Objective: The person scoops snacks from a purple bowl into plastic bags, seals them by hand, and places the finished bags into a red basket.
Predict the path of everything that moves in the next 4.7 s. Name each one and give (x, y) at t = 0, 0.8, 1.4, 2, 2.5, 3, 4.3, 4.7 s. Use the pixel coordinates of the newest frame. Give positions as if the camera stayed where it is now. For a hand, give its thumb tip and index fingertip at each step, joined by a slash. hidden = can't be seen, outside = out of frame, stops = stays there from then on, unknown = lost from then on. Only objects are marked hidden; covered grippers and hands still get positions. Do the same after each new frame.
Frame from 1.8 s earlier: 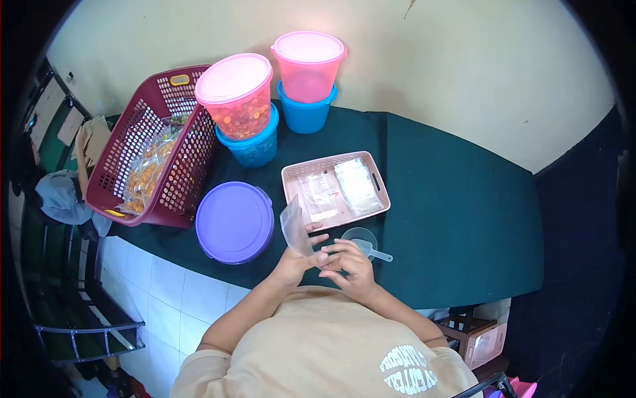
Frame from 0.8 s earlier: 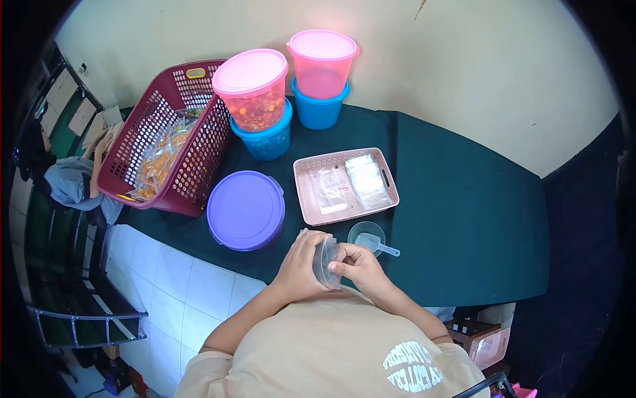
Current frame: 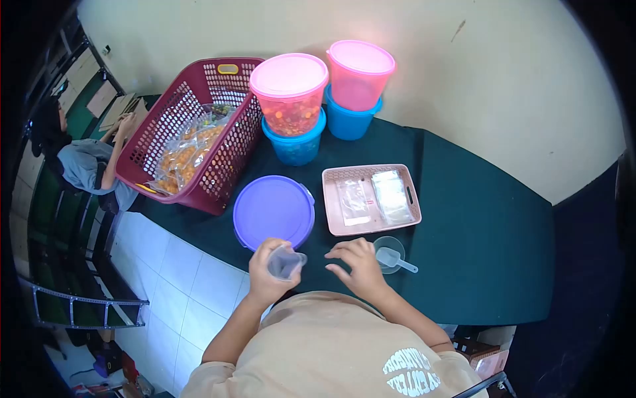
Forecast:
clear zip plastic bag: (285, 264) (212, 213) (214, 221) (218, 216) (234, 213) (232, 210) (238, 202) (233, 199)
round purple lid: (273, 213) (273, 215) (286, 70) (292, 74) stops
translucent plastic scoop: (392, 259) (392, 259) (392, 259) (392, 259) (392, 259) (395, 260) (305, 223) (306, 217)
purple snack bowl: (275, 218) (275, 218) (275, 218) (275, 218) (275, 218) (275, 218) (290, 214) (278, 208)
left hand: (297, 268)/(288, 247) (224, 221)/(213, 197) (219, 234)/(219, 205) (226, 228)/(225, 203) (241, 224)/(239, 201) (239, 219)/(239, 197) (241, 218)/(253, 190) (239, 212)/(243, 188)
right hand: (330, 269)/(331, 255) (286, 256)/(285, 249) (269, 97)/(272, 92) (373, 222)/(390, 216) (387, 274)/(400, 276) (400, 270)/(414, 263) (299, 226)/(309, 230) (310, 221)/(318, 227)

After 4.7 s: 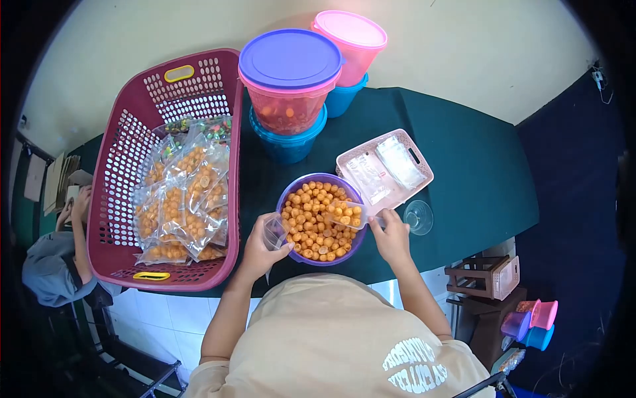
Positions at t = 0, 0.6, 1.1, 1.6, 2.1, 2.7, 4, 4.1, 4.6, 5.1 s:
clear zip plastic bag: (274, 234) (285, 243) (290, 248) (290, 250) (292, 250) hidden hidden (294, 253) stops
translucent plastic scoop: (351, 215) (349, 218) (337, 234) (338, 236) (339, 235) stops
left hand: (293, 246)/(279, 216) (297, 253)/(286, 224) (308, 260)/(296, 224) stops
right hand: (370, 220)/(374, 222) (371, 216)/(377, 220) (358, 222)/(371, 222) (357, 225)/(375, 219) (357, 224)/(375, 219) (359, 224)/(376, 221) stops

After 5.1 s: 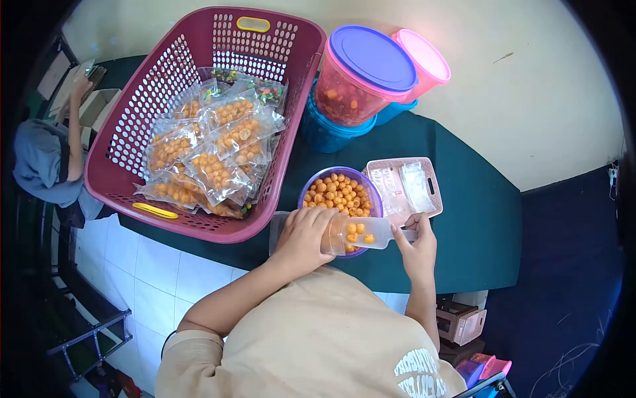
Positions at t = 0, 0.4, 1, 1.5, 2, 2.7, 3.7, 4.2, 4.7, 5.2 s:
clear zip plastic bag: (318, 234) (318, 234) (323, 236) (329, 239) (320, 261) (321, 241) (294, 241) (295, 241) (307, 242) (310, 248)
translucent plastic scoop: (371, 233) (370, 233) (367, 235) (366, 235) (410, 276) (439, 253) (362, 229) (353, 227) (377, 231) (371, 244)
left hand: (333, 252)/(335, 211) (333, 252)/(334, 212) (336, 253)/(337, 213) (338, 252)/(338, 213) (350, 256)/(372, 244) (337, 240)/(336, 204) (308, 260)/(301, 219) (306, 259)/(299, 218) (314, 259)/(310, 217) (316, 262)/(312, 221)
right hand: (393, 228)/(409, 228) (392, 228)/(408, 229) (392, 229)/(409, 227) (389, 233)/(409, 228) (387, 244)/(410, 234) (438, 263)/(445, 264) (366, 236)/(373, 232) (360, 231)/(368, 227) (381, 226)/(389, 230) (379, 234)/(390, 234)

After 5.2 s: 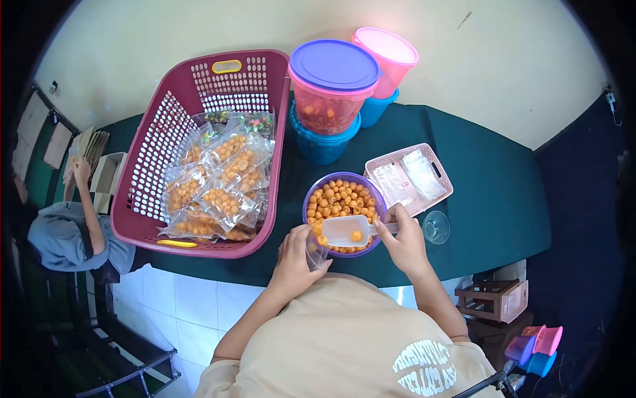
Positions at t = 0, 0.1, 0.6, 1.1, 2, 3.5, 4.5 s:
clear zip plastic bag: (316, 252) (315, 253) (317, 251) (307, 252) (306, 242) (287, 254) (321, 248)
round purple lid: (334, 66) (334, 66) (334, 66) (334, 66) (334, 66) (344, 214) (348, 213)
translucent plastic scoop: (351, 231) (350, 231) (354, 236) (380, 214) (438, 233) stops
left hand: (326, 264)/(312, 227) (325, 264)/(310, 228) (328, 264)/(314, 227) (324, 263)/(311, 233) (321, 252)/(308, 224) (303, 260)/(284, 234) (338, 248)/(311, 225)
right hand: (375, 225)/(387, 223) (375, 227)/(386, 225) (380, 229)/(392, 226) (410, 226)/(422, 221) (448, 246)/(453, 246) (378, 251)/(374, 249) (388, 239)/(382, 235)

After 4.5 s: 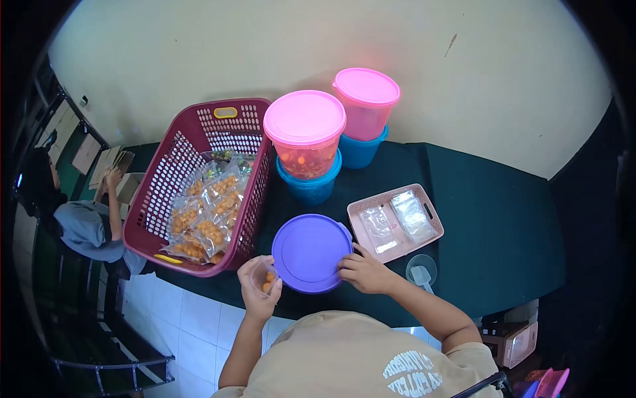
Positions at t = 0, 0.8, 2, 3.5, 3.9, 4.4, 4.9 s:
clear zip plastic bag: (264, 280) (394, 297) (397, 296) (405, 293) (405, 294) (393, 275) (388, 285)
left hand: (281, 282)/(257, 260) (377, 288)/(372, 288) (392, 290)/(388, 289) (398, 301)/(396, 302) (394, 295)/(387, 295) (394, 294)/(385, 283) (388, 292)/(386, 289)
right hand: (348, 280)/(340, 276) (398, 280)/(393, 277) (396, 288)/(395, 283) (404, 276)/(404, 275) (410, 267)/(410, 269) (392, 292)/(395, 279) (388, 291)/(391, 283)

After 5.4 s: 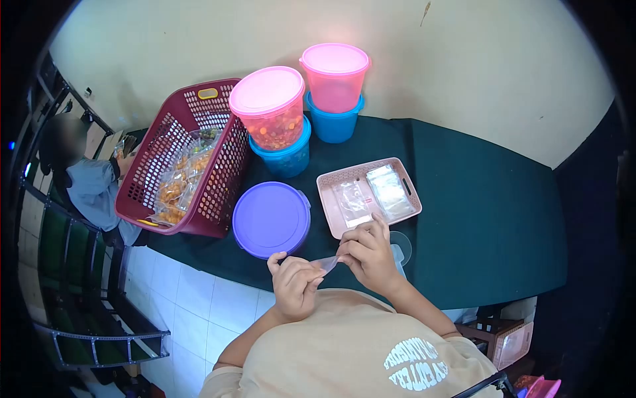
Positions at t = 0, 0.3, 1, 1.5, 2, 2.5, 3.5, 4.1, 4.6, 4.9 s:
clear zip plastic bag: (324, 265) (323, 264) (296, 253) (228, 271) (211, 257) (175, 177) (186, 195) stops
left hand: (323, 275)/(321, 273) (322, 278)/(319, 276) (255, 250)/(269, 243) (196, 276)/(202, 272) (169, 265)/(176, 255) (141, 188)/(153, 179) (139, 199)/(143, 189) (222, 237)/(228, 231) (242, 240)/(248, 234) (248, 240)/(253, 233)
right hand: (338, 258)/(341, 253) (342, 255)/(346, 249) (295, 262)/(283, 262) (212, 272)/(212, 279) (187, 253)/(189, 257) (165, 163)/(163, 168) (246, 230)/(249, 225) (351, 250)/(355, 239) (319, 216)/(321, 212) (381, 201)/(389, 200)

